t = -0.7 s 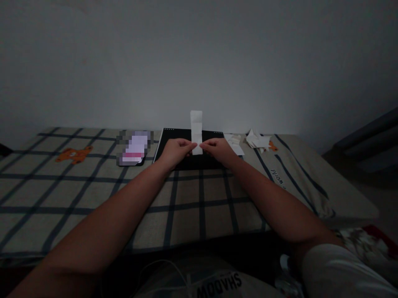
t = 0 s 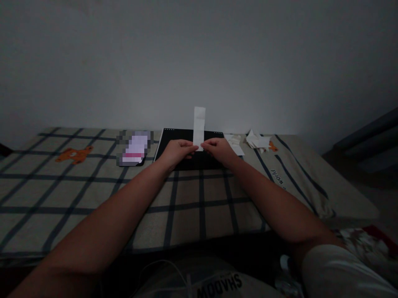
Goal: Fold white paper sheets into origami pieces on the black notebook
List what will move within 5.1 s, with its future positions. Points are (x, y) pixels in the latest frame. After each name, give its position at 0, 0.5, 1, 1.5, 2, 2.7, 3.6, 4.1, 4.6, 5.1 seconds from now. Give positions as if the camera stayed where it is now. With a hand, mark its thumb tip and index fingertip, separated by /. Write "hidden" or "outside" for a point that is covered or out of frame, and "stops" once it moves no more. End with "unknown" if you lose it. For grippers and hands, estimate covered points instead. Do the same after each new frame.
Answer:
white folded paper: (199, 129) (196, 133) (194, 135) (197, 139) (196, 140) (197, 140) (199, 144) (198, 147) (197, 147) (200, 150)
left hand: (200, 147)/(196, 148) (195, 139)/(193, 142) (196, 141)/(192, 144) (198, 142)/(196, 145) (196, 140)/(194, 145) (196, 139)/(194, 142) (197, 142)/(195, 144) (196, 140)/(195, 143) (194, 140)/(191, 146) (197, 140)/(195, 144)

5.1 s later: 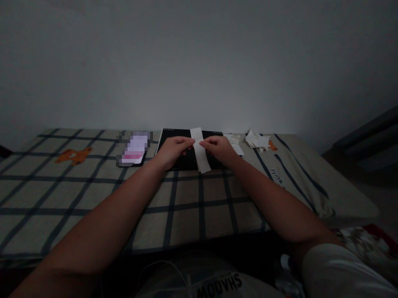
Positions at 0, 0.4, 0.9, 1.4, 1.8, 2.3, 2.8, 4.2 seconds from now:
white folded paper: (200, 150) (198, 150) (198, 151) (197, 153) (197, 153) (198, 144) (198, 144) (196, 139)
left hand: (197, 140)/(195, 144) (194, 140)/(193, 143) (194, 138)/(193, 141) (189, 135)/(189, 139) (189, 135)/(189, 137) (194, 138)/(191, 142) (193, 138)/(191, 140) (193, 144)/(191, 133)
right hand: (200, 143)/(202, 149) (199, 144)/(201, 150) (199, 145)/(201, 150) (198, 147)/(200, 151) (198, 146)/(201, 151) (205, 134)/(205, 142) (205, 133)/(195, 143) (203, 143)/(201, 134)

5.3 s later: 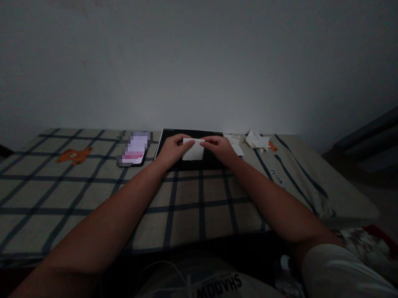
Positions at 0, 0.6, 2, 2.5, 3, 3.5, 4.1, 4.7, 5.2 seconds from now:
white folded paper: (194, 149) (193, 150) (194, 148) (196, 142) (198, 141) (199, 149) (199, 157) (197, 154) (197, 148)
left hand: (195, 142)/(193, 142) (194, 141)/(193, 142) (192, 138)/(191, 139) (194, 142)/(190, 147) (197, 146)/(193, 150) (196, 144)/(194, 148) (197, 147)/(196, 148) (195, 145)/(195, 146) (192, 142)/(191, 143)

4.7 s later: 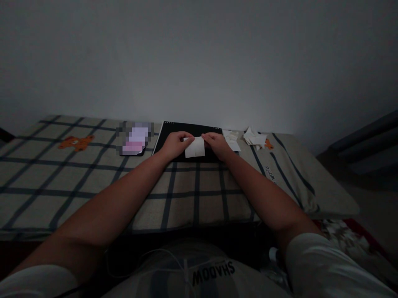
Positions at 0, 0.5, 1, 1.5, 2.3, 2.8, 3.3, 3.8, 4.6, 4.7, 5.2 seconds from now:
right hand: (201, 135)/(201, 141) (200, 139)/(201, 142) (201, 139)/(202, 139) (201, 140)/(199, 135) (199, 145)/(197, 144) (203, 143)/(197, 140) (201, 142)/(198, 141) (202, 140)/(200, 140) (204, 137)/(203, 138) (204, 137)/(204, 138) (198, 144)/(197, 142)

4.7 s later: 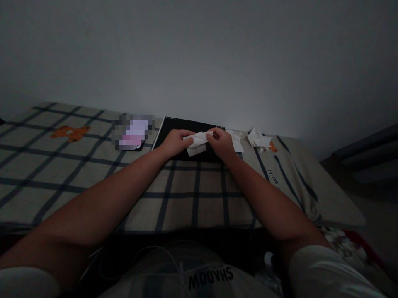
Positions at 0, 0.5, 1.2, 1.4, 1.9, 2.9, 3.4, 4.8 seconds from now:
left hand: (193, 141)/(198, 137) (195, 139)/(197, 131) (198, 138)/(199, 136) (198, 138)/(199, 136) (198, 139)/(199, 137) (197, 140)/(197, 139) (198, 140)/(198, 142) (196, 144)/(197, 145)
right hand: (207, 135)/(206, 135) (200, 141)/(199, 139) (203, 137)/(202, 137) (204, 137)/(203, 137) (204, 137)/(204, 136) (202, 138)/(202, 137) (200, 141)/(200, 140) (209, 142)/(202, 135)

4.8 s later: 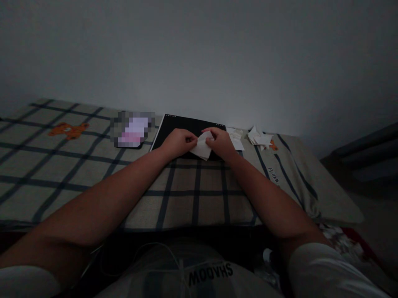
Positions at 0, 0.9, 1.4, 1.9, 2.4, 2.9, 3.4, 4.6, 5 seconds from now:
white folded paper: (202, 146) (201, 132) (199, 130) (202, 131) (200, 130) (200, 129) (199, 127) stops
left hand: (196, 142)/(197, 143) (194, 135)/(197, 132) (193, 136)/(193, 128) (194, 136)/(197, 128) (193, 136)/(196, 129) (195, 137)/(195, 130) (194, 134)/(195, 126) stops
right hand: (209, 140)/(202, 133) (209, 129)/(210, 127) (208, 134)/(206, 131) (208, 135)/(210, 134) (209, 133)/(207, 130) (209, 131)/(207, 135) (206, 133)/(203, 131) (202, 134)/(200, 136) (204, 133)/(200, 132)

